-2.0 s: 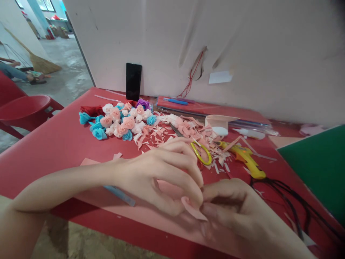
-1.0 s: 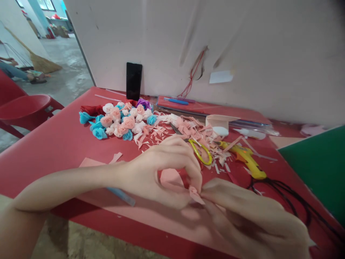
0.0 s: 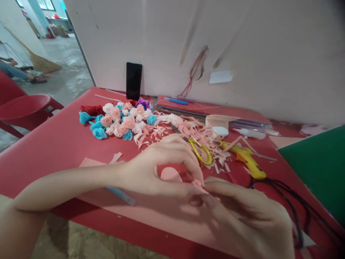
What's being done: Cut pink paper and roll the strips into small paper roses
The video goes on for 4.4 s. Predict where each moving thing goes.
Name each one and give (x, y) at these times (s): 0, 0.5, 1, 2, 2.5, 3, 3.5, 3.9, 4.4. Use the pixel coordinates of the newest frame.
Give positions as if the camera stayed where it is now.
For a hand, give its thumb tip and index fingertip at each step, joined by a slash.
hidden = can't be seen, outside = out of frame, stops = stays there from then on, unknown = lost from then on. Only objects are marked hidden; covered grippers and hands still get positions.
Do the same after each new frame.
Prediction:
left hand: (205, 195)/(196, 190) (209, 197)/(197, 188) (205, 198)/(195, 194) (202, 190)/(193, 185) (201, 186)/(198, 186) (203, 196)/(203, 191) (203, 185)/(196, 181) (198, 185)/(195, 185) (200, 186)/(195, 183)
right hand: (197, 191)/(200, 191) (198, 189)/(197, 194) (196, 199)/(200, 196) (191, 189)/(199, 190) (191, 185)/(195, 184) (193, 185)/(194, 196) (191, 180)/(193, 184) (189, 188)/(190, 196) (188, 186)/(186, 193)

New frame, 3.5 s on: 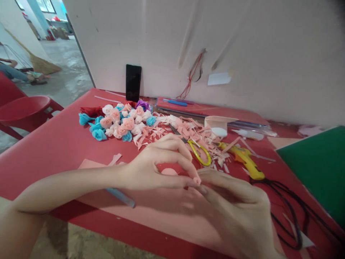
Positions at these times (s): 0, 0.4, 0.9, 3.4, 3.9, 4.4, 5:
small pink paper rose on a wire stem: (197, 181) (196, 183) (198, 181) hidden hidden (167, 201) (218, 179)
pink paper petal: hidden hidden hidden (134, 171) (135, 170) (136, 170) (200, 172)
left hand: (201, 186)/(195, 182) (197, 186)/(194, 186) (198, 187)/(193, 184) (135, 168)/(134, 173) (135, 157)/(132, 161) (137, 159)/(133, 163) (198, 167)/(209, 176)
right hand: (190, 181)/(192, 185) (188, 189)/(189, 197) (186, 187)/(185, 194) unknown

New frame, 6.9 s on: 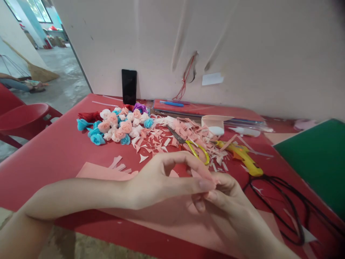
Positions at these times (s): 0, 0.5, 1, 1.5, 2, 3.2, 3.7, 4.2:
small pink paper rose on a wire stem: (214, 183) (211, 179) (211, 181) (211, 182) (211, 182) (208, 177) (214, 190) (214, 169)
left hand: (217, 183)/(208, 184) (216, 175)/(206, 184) (213, 177)/(206, 183) (217, 178)/(205, 184) (212, 181)/(203, 183) (206, 182)/(205, 186) (204, 178)/(204, 187) (198, 168)/(201, 162)
right hand: (203, 191)/(202, 192) (200, 190)/(200, 197) (201, 189)/(200, 196) (198, 192)/(203, 197) (196, 190)/(198, 189) (197, 186)/(198, 192) (200, 189)/(200, 193) (202, 173)/(203, 176)

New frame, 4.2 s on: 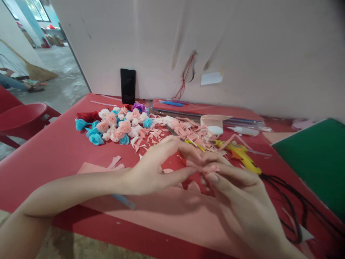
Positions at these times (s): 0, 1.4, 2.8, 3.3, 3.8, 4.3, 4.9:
small pink paper rose on a wire stem: (212, 169) (212, 189) (203, 172) (205, 177) (198, 170) (196, 172) (197, 177)
left hand: (197, 168)/(199, 161) (214, 187)/(211, 190) (197, 172)/(209, 177) (201, 184)/(210, 183) (195, 173)/(198, 175) (197, 175)/(196, 179) (198, 179)/(194, 181)
right hand: (201, 173)/(202, 176) (204, 181)/(205, 192) (200, 178)/(200, 178) (196, 182)/(198, 185) (187, 178)/(189, 176) (193, 175)/(193, 181) (197, 179)/(197, 185)

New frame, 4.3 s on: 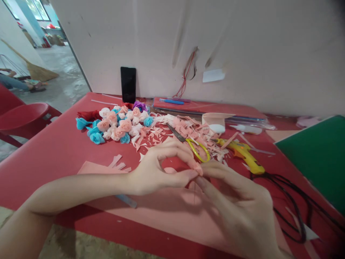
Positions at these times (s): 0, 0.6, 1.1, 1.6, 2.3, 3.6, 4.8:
small pink paper rose on a wire stem: (198, 170) (199, 176) (201, 174) (205, 179) (204, 184) (200, 191) (200, 191)
left hand: (198, 174)/(197, 178) (200, 178)/(196, 180) (197, 175)/(206, 184) (192, 173)/(188, 186) (186, 186)/(189, 185) (200, 183)/(191, 197) (195, 185)/(190, 191)
right hand: (194, 174)/(195, 179) (198, 177)/(199, 184) (203, 183)/(203, 191) (197, 187)/(205, 197) (195, 192)/(207, 203) (199, 185)/(193, 196) (209, 186)/(202, 194)

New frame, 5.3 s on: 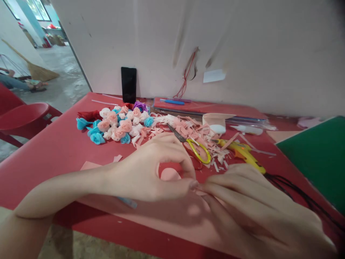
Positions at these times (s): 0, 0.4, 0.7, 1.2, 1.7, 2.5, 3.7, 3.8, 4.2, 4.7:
small pink paper rose on a wire stem: (199, 191) (198, 191) (199, 190) (197, 188) (192, 187) (193, 185) (194, 176) (194, 176) (194, 175) (191, 181)
left hand: (190, 180)/(188, 188) (199, 181)/(189, 191) (195, 184)/(199, 191) (202, 193)/(195, 195) (195, 193)/(191, 194) (192, 188)/(192, 190) (188, 180)/(198, 181) (188, 181)/(198, 181) (190, 182)/(196, 179) (186, 188)/(192, 189)
right hand: (207, 187)/(198, 191) (205, 190)/(197, 191) (204, 192)/(205, 200) (209, 189)/(202, 202) (209, 196)/(197, 203) (209, 193)/(202, 205) (206, 177)/(203, 186) (207, 177)/(204, 187) (209, 183)/(203, 194) (205, 190)/(204, 205)

